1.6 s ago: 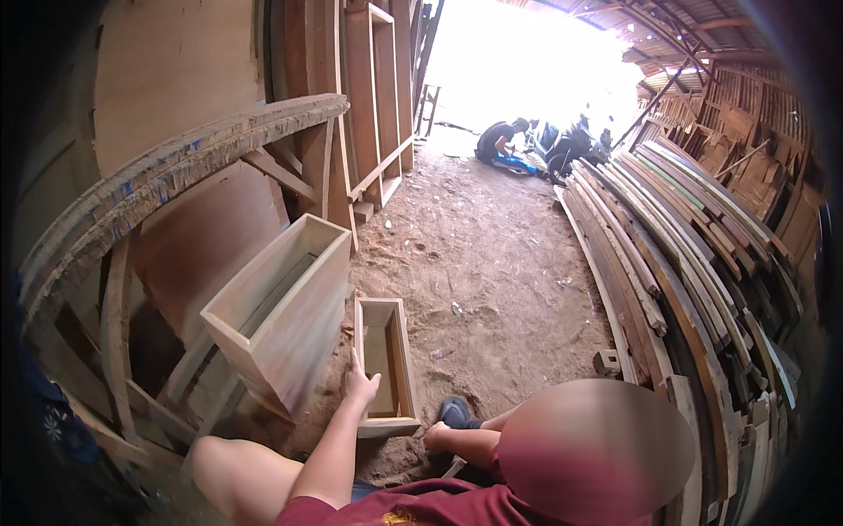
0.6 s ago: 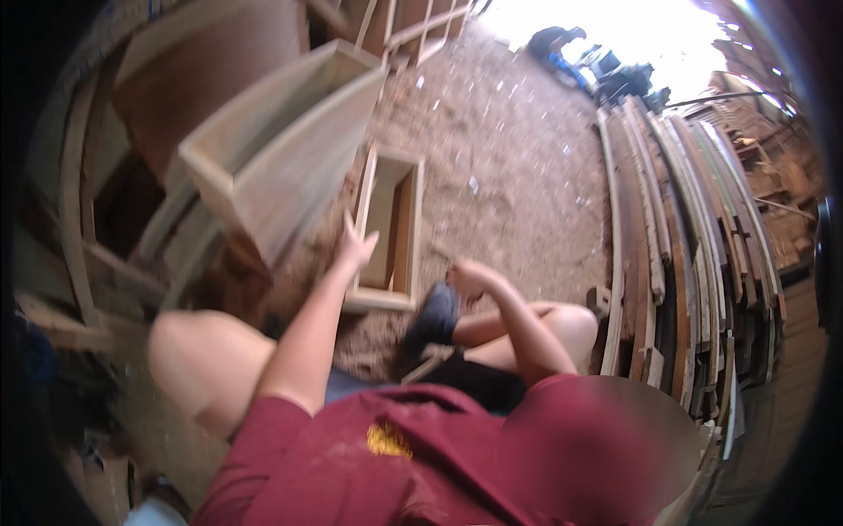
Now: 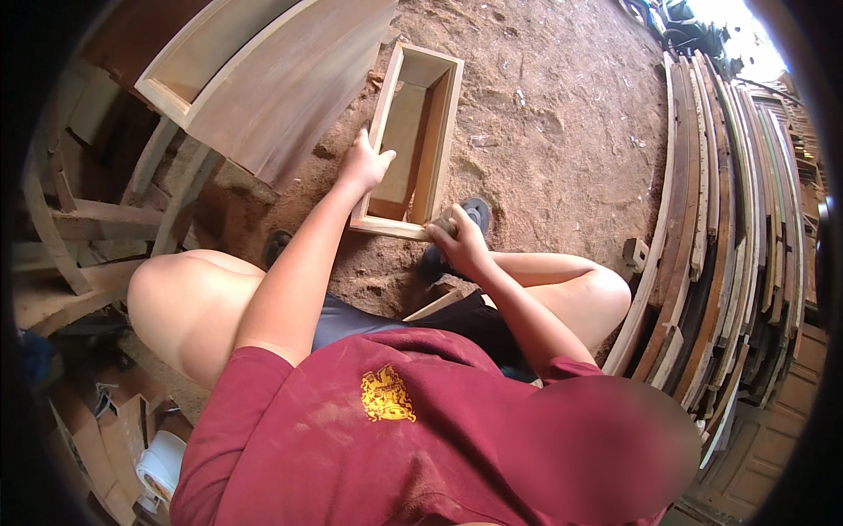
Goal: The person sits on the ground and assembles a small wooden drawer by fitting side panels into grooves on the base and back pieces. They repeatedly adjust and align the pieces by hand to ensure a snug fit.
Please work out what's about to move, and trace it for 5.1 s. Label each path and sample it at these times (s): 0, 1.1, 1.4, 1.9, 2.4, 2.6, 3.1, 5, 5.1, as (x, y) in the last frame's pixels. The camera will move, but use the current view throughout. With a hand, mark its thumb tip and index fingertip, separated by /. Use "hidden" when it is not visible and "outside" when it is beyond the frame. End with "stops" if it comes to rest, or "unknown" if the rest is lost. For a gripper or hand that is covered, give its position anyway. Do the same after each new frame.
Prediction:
small sanding block: (445, 225) (439, 226) (440, 230) (444, 210) (443, 230) (448, 201) (460, 110) (449, 225) (449, 226)
right hand: (432, 221)/(443, 220) (427, 224)/(442, 225) (429, 225)/(440, 222) (430, 214)/(443, 208) (432, 226)/(445, 220) (438, 198)/(451, 192) (454, 97)/(463, 87) (438, 225)/(451, 230) (438, 226)/(450, 231)

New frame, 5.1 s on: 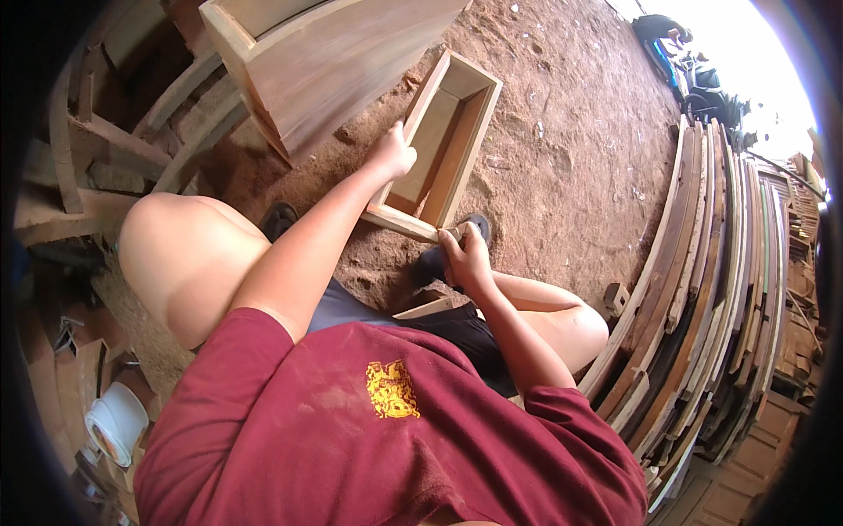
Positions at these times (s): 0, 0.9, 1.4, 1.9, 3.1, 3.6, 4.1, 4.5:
small sanding block: (454, 234) (482, 143) (495, 97) (484, 134) (455, 229) (457, 219) (448, 239) (450, 235)
right hand: (444, 232)/(454, 239) (485, 124)/(495, 138) (501, 79)/(510, 94) (489, 116)/(488, 127) (447, 224)/(458, 224) (456, 217)/(465, 222) (440, 233)/(453, 235) (443, 228)/(454, 230)

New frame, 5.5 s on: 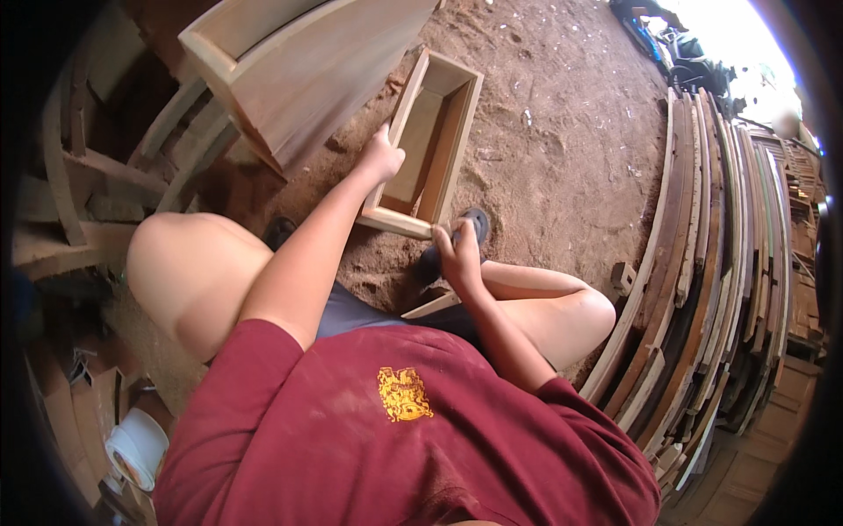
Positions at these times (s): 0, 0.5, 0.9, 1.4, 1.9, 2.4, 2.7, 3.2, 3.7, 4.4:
small wooden drawer frame: (424, 145) (420, 145) (404, 175) (390, 187) (395, 190) (392, 192) (392, 189) stops
small sanding block: (448, 237) (466, 210) (509, 209) (491, 191) (485, 173) (489, 182) (484, 160) (483, 160) (478, 158) (475, 156)
left hand: (395, 152)/(382, 123) (388, 153)/(382, 119) (354, 163)/(381, 135) (367, 162)/(380, 147) (405, 164)/(397, 154) (410, 163)/(396, 155) (411, 161)/(397, 152) (407, 165)/(397, 151) stops
right hand: (437, 226)/(451, 225) (474, 195)/(473, 200) (524, 190)/(514, 198) (499, 174)/(500, 179) (491, 151)/(490, 158) (492, 165)/(504, 147) (492, 141)/(494, 129) (488, 142)/(487, 129) (484, 138)/(489, 129) (479, 140)/(485, 127)

